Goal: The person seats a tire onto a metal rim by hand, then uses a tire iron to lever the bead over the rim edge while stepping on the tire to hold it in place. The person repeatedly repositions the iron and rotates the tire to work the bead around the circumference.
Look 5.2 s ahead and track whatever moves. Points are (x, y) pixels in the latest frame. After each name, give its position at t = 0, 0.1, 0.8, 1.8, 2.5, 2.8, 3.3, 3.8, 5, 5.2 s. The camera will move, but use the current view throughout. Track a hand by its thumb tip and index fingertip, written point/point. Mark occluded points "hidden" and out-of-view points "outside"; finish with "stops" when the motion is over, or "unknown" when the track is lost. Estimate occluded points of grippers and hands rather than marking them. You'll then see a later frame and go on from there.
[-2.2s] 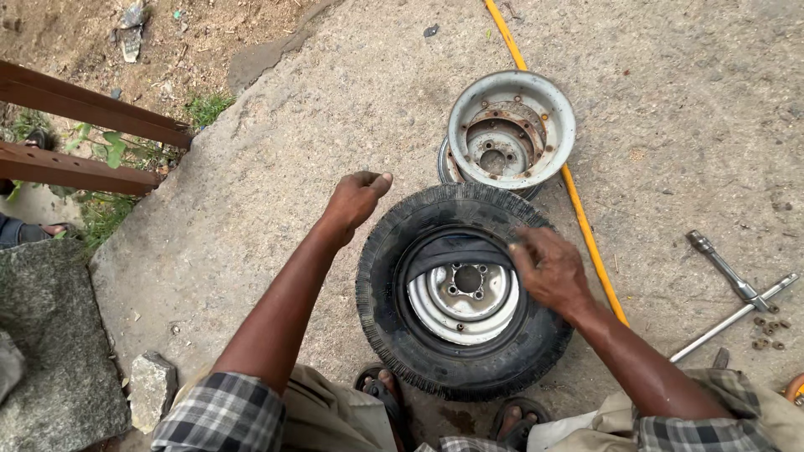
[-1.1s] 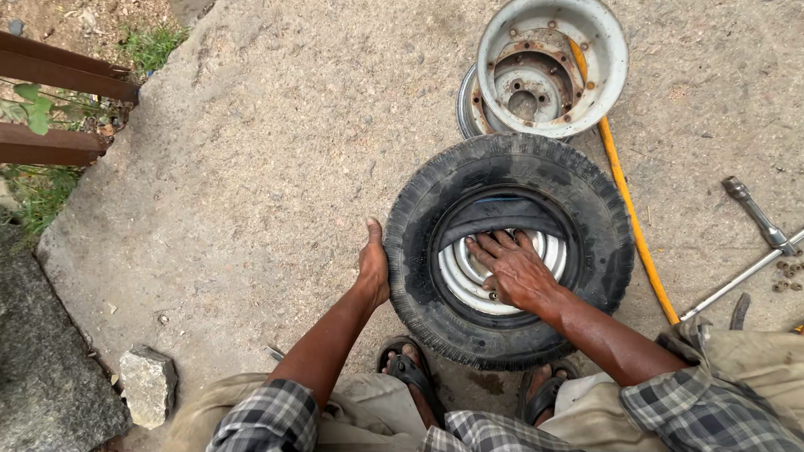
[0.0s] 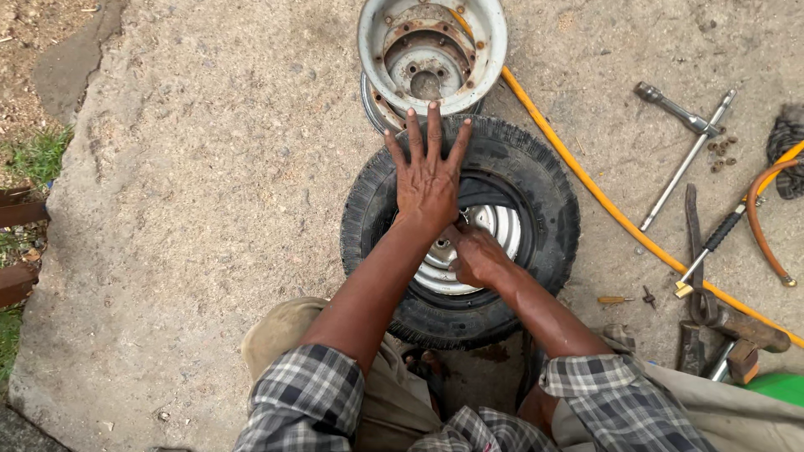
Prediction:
black rubber tire: (460, 231) (460, 237) (476, 273) (468, 271) (469, 272) (471, 275) (469, 276) (468, 281) (462, 284) (462, 284)
shiny silver wheel rim: (465, 244) (465, 249) (471, 278) (470, 273) (469, 277) (470, 279) (470, 279) (466, 284) stops
left hand: (449, 179)/(469, 111) (449, 174)/(473, 117) (470, 188)/(429, 134) (442, 158)/(404, 163) (441, 160)/(403, 166) (443, 161)/(404, 166) stops
right hand: (458, 269)/(445, 234) (457, 271)/(445, 229) (445, 278)/(456, 258) (412, 265)/(408, 266) (424, 296)/(416, 267) (414, 287)/(415, 261) (392, 262)/(396, 241) (401, 263)/(398, 252) (409, 283)/(429, 241) (407, 286)/(428, 243)

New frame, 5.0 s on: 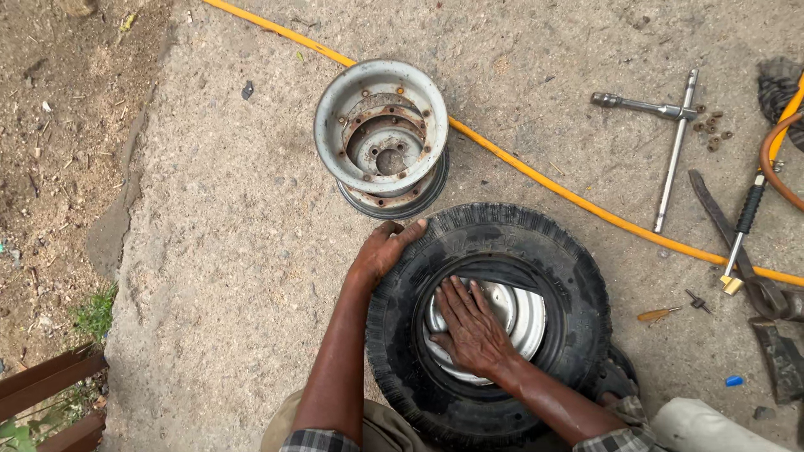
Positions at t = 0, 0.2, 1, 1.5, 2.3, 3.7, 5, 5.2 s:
black rubber tire: (489, 326) (488, 327) (492, 325) (489, 326) (488, 324) (499, 315) (487, 292) (484, 310)
shiny silver wheel rim: (485, 328) (484, 327) (488, 326) (485, 325) (483, 327) (479, 315) (479, 305) (479, 305)
left hand: (424, 223)/(399, 233) (425, 222)/(399, 232) (432, 232)/(398, 229) (430, 224)/(403, 233) (435, 229)/(397, 220) (546, 291)/(530, 255) (474, 275)/(458, 219) (455, 269)/(428, 194)
right hand: (434, 340)/(442, 293) (433, 343)/(440, 295) (431, 306)/(437, 282) (426, 301)/(431, 271) (420, 305)/(425, 297) (616, 228)/(595, 240) (587, 212)/(574, 231) (587, 209)/(579, 231)

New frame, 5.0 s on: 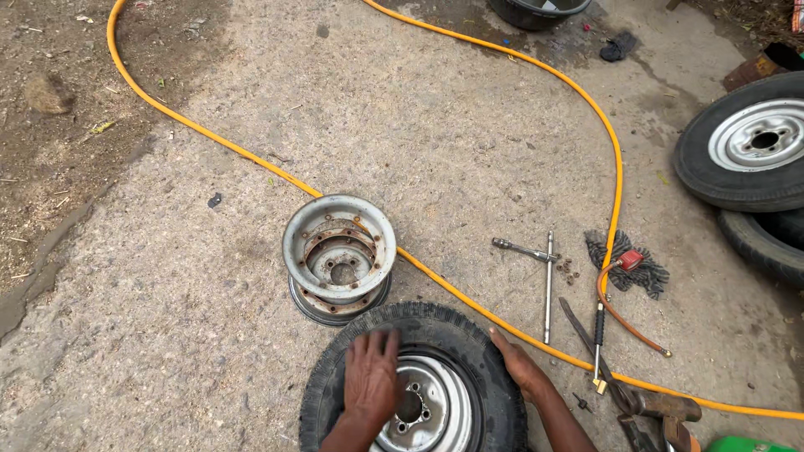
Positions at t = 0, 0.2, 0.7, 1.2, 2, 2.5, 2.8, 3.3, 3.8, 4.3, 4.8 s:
black rubber tire: (415, 404) (415, 419) (415, 414) (417, 412) (417, 411) (416, 412) (412, 399) (411, 386) (412, 377) (407, 408) (406, 408)
shiny silver wheel rim: (415, 407) (415, 407) (415, 407) (417, 414) (417, 415) (416, 409) (414, 404) (411, 395) (415, 386) (407, 407) (406, 407)
left hand: (408, 381)/(395, 328) (391, 376)/(372, 304) (375, 365)/(378, 297) (379, 369)/(384, 297) (388, 377)/(382, 299) (386, 371)/(380, 299) (375, 373)/(378, 298) (368, 370)/(364, 304) (361, 369)/(366, 305) (361, 379)/(361, 307) (360, 381)/(354, 305)
right hand: (493, 326)/(484, 344) (493, 324)/(487, 344) (425, 404)/(424, 379) (411, 406)/(419, 369) (397, 371)/(416, 355) (395, 393)/(401, 354) (380, 380)/(387, 360) (376, 371)/(382, 359) (380, 389)/(375, 374) (404, 409)/(404, 385) (453, 399)/(489, 334)

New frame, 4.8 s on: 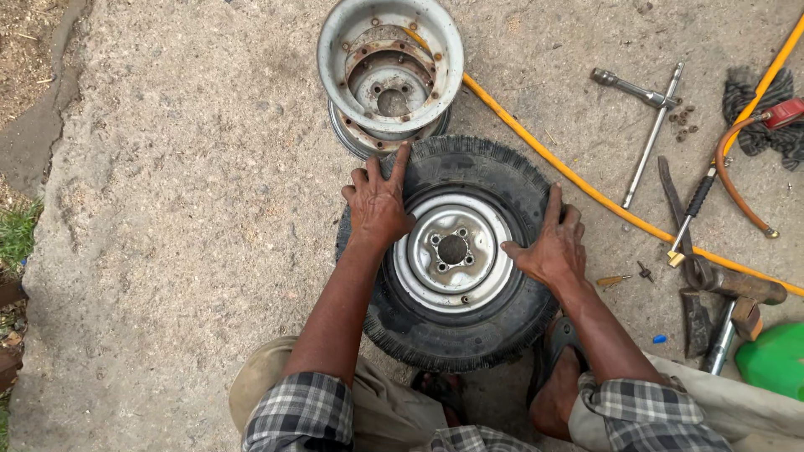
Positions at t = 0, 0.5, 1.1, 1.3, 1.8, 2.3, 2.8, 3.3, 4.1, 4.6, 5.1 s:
black rubber tire: (452, 254) (407, 267) (371, 255) (372, 254) (408, 248) (415, 256) (400, 263) (386, 263) (340, 285) (347, 287) (338, 284)
shiny silver wheel rim: (452, 252) (405, 263) (366, 261) (371, 260) (405, 257) (412, 261) (397, 268) (384, 274) (380, 284) stops
left hand: (407, 223)/(405, 140) (353, 278)/(283, 233) (341, 298)/(256, 317) (354, 303)/(280, 337) (459, 307)/(437, 319) (396, 284)/(361, 277) (388, 302)/(348, 297) (395, 311)/(360, 315) (443, 337)/(384, 304) (449, 350)/(386, 303) (446, 357)/(381, 309)
right hand: (503, 251)/(559, 189) (443, 226)/(428, 146) (382, 222)/(359, 146) (414, 218)/(386, 146) (397, 207)/(391, 141) (433, 210)/(415, 145) (414, 220)/(396, 149) (391, 223)/(358, 157) (656, 307)/(652, 298) (638, 214)/(643, 204) (691, 326)/(694, 323)

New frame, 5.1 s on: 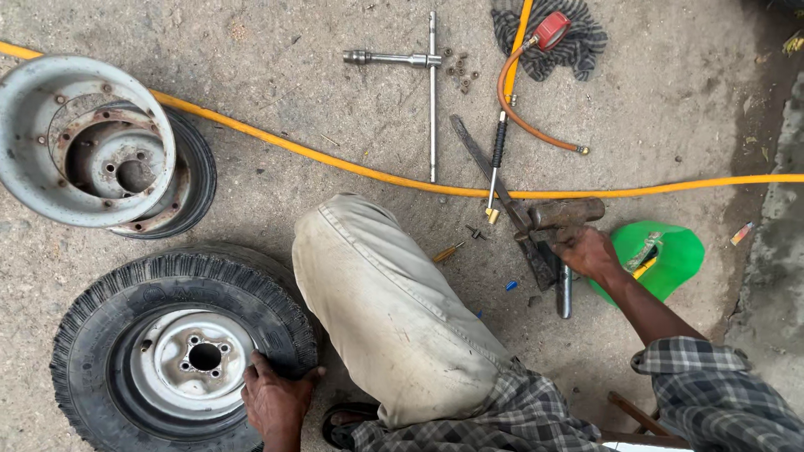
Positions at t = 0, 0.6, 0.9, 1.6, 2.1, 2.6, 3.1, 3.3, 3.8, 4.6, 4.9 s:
black rubber tire: (185, 357) (199, 350) (181, 367) (207, 321) (138, 448) (200, 338) (214, 319) (214, 321) (206, 330) (214, 329) (220, 330)
shiny steel tire iron: outside outside outside (306, 432) outside (178, 258) (204, 258) (217, 264) (216, 270) (288, 394) (343, 359)
left hand: (325, 373)/(248, 355) (319, 352)/(263, 338) outside (331, 437)/(331, 442) outside (295, 379)/(237, 361) (326, 384)/(271, 355) (313, 384)/(274, 355) (317, 392)/(273, 360) (335, 382)/(275, 345) (335, 380)/(274, 345)
right hand: (554, 248)/(559, 242) (506, 204)/(504, 195) (310, 161)/(288, 120) (312, 295)/(270, 251) (136, 451)/outside (145, 279)/(148, 281) (169, 271)/(178, 279) (178, 274)/(192, 286) (181, 283)/(198, 296) outside/(293, 434) (359, 409)/(364, 406)

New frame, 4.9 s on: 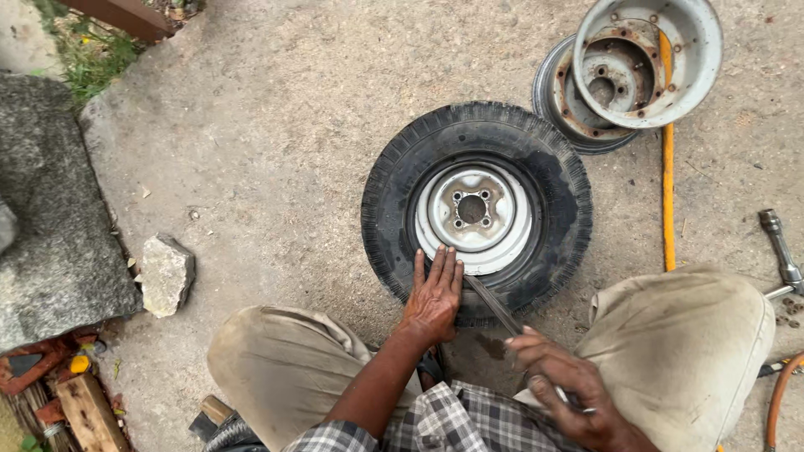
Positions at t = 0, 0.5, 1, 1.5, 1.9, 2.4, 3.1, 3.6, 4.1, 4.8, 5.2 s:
shiny steel tire iron: (521, 339) (543, 344) (518, 359) (528, 336) (511, 331) (503, 333) (505, 374) (578, 433) (609, 281) (585, 280) (579, 263)
left hand: (444, 327)/(456, 258) (444, 337)/(458, 265) (444, 325)/(456, 264) outside outside outside outside outside outside outside outside
right hand: (524, 386)/(521, 388) (593, 387)/(582, 361) (566, 408)/(551, 370) (550, 368)/(548, 356) (532, 369)/(529, 358) (520, 366)/(513, 356) (537, 414)/(547, 403) outside (648, 285)/(635, 268) (611, 283)/(600, 269) (595, 262)/(594, 257)

